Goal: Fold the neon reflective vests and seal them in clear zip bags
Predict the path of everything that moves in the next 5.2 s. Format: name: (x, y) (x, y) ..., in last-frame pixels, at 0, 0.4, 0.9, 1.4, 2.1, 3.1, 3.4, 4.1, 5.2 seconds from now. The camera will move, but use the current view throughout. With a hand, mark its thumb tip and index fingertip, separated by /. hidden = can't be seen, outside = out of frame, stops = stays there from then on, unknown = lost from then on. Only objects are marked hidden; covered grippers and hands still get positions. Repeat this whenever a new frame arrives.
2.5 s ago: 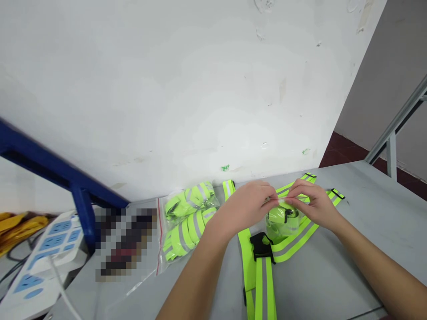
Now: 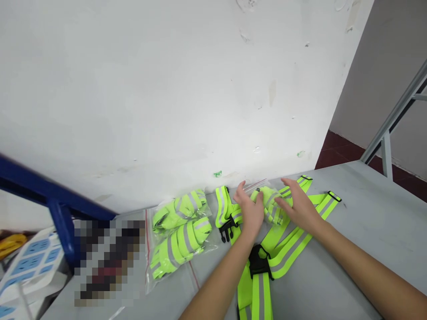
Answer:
small zip bag with folded neon vest: (270, 204) (267, 206) (265, 207) (280, 194) (229, 199) (233, 198) stops
zip bag with folded neon vest: (180, 247) (180, 247) (180, 247) (180, 247) (180, 247) (265, 193) (283, 186) (279, 187) (269, 185)
zip bag with folded neon vest: (179, 211) (179, 211) (179, 211) (179, 211) (179, 211) (183, 214) (193, 211) (193, 204) (194, 203)
left hand: (259, 192)/(248, 182) (268, 203)/(268, 190) (254, 198)/(255, 185) (269, 226)/(260, 208) (230, 226)/(237, 225) (201, 222)/(186, 207) (192, 226)/(194, 199) (191, 221)/(163, 207) (281, 259)/(278, 234)
right hand: (275, 199)/(279, 181) (263, 223)/(269, 197) (272, 221)/(273, 198) (287, 198)/(283, 188) (247, 200)/(237, 196) (271, 189)/(270, 187) (288, 183)/(289, 182) (287, 186)/(292, 191) (275, 193)/(269, 182)

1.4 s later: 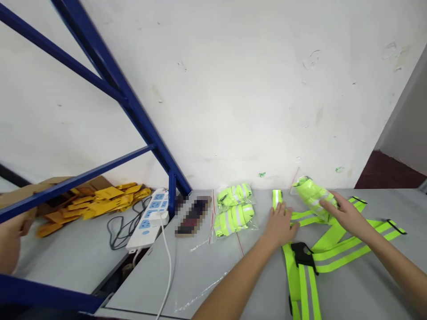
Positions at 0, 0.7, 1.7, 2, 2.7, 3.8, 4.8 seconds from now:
small zip bag with folded neon vest: (314, 196) (268, 194) (271, 193) stops
zip bag with folded neon vest: (234, 220) (234, 220) (299, 195) (315, 194) (312, 194) (302, 191) (309, 193)
zip bag with folded neon vest: (234, 195) (234, 195) (235, 196) (241, 197) (240, 191) stops
neon reflective strap vest with black buckle: (308, 257) (308, 257) (308, 257) (308, 257) (308, 257) (308, 257) (321, 292)
left hand: (299, 224)/(292, 208) (271, 211)/(275, 213) (248, 204)/(239, 191) (240, 207)/(243, 188) (239, 203)/(223, 189) (309, 251)/(307, 232) (286, 222)/(290, 219)
right hand: (320, 200)/(317, 193) (281, 199)/(274, 193) (306, 192)/(304, 192) (321, 192)/(323, 192) (320, 195)/(325, 201) (307, 199)/(302, 188) (288, 212)/(295, 216)

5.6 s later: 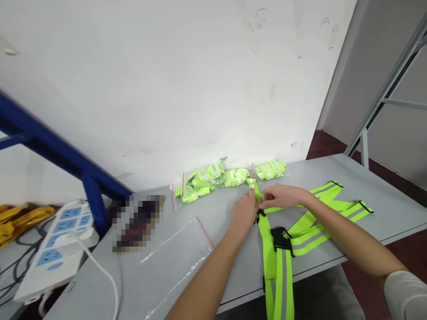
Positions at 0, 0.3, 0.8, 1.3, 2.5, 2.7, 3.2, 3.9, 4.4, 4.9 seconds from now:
neon reflective strap vest with black buckle: (285, 239) (284, 236) (285, 244) (278, 227) (266, 219) (265, 220) (266, 217) (266, 216) (263, 214) (261, 214)
left hand: (259, 199)/(254, 194) (259, 196)/(254, 189) (260, 200)/(261, 192) (266, 213)/(264, 194) (261, 195)/(247, 177) (259, 195)/(249, 178) (257, 191)/(251, 181) (257, 189)/(251, 183) (250, 190)/(246, 186) (250, 190)/(246, 187)
right hand: (261, 207)/(269, 206) (277, 238)/(284, 227) (291, 259)/(290, 235) (276, 224)/(275, 218) (264, 212)/(270, 209) (264, 210)/(270, 210) (265, 208)/(271, 208) (265, 206)/(271, 207) (264, 206)/(269, 207) (263, 206)/(267, 207)

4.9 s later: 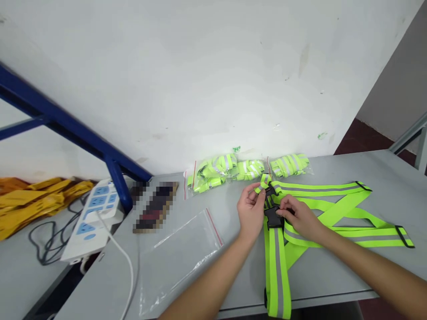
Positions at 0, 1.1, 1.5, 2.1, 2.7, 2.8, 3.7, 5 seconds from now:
neon reflective strap vest with black buckle: (275, 218) (281, 219) (281, 219) (285, 210) (278, 209) (276, 210) (299, 225) (280, 205)
left hand: (265, 191)/(261, 186) (270, 191)/(265, 185) (275, 192)/(269, 183) (278, 198)/(272, 182) (274, 193)/(264, 181) (274, 195)/(263, 180) (307, 242)/(318, 237) (290, 234)/(309, 227)
right hand: (278, 211)/(283, 212) (281, 212)/(287, 210) (282, 210)/(289, 209) (289, 200)/(294, 202) (286, 201)/(287, 203) (288, 210)/(286, 209) (276, 195)/(290, 199) (276, 151)/(280, 148)

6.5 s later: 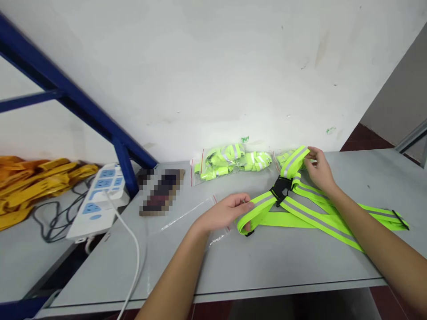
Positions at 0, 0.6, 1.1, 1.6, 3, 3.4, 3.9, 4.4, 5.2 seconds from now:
neon reflective strap vest with black buckle: (282, 189) (280, 191) (279, 192) (279, 193) (282, 188) (294, 191) (292, 195) (287, 189) (281, 187)
left hand: (258, 203)/(252, 212) (259, 230)/(265, 198) (267, 212)/(268, 196) (267, 216)/(270, 201) (256, 209)/(260, 195) (261, 206)/(259, 198) (242, 206)/(238, 206) (251, 186)/(249, 188) (247, 185)/(245, 176)
right hand: (304, 159)/(308, 147) (299, 159)/(303, 155) (296, 159)/(298, 156) (296, 160)/(297, 150) (311, 154)/(312, 150) (335, 162)/(326, 153) (329, 166)/(320, 161) (329, 173)/(316, 165) (315, 174)/(320, 173)

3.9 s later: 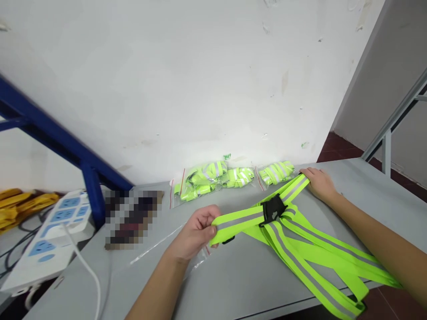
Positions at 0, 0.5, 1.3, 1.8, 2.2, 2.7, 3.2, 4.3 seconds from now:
neon reflective strap vest with black buckle: (273, 210) (270, 204) (264, 202) (269, 203) (276, 203) (279, 204) (281, 202) (285, 202)
left hand: (217, 228)/(216, 228) (233, 204)/(231, 207) (230, 204)/(229, 194) (311, 262)/(306, 246) (333, 290)/(323, 285) (280, 213)/(281, 211) (281, 205)/(283, 195) (281, 200)/(284, 191)
right hand: (308, 178)/(299, 173) (309, 184)/(297, 177) (296, 186)/(301, 184) (299, 180)/(300, 186) (300, 178)/(302, 184) (302, 178)/(303, 184) (295, 210)/(303, 209) (287, 214)/(308, 220)

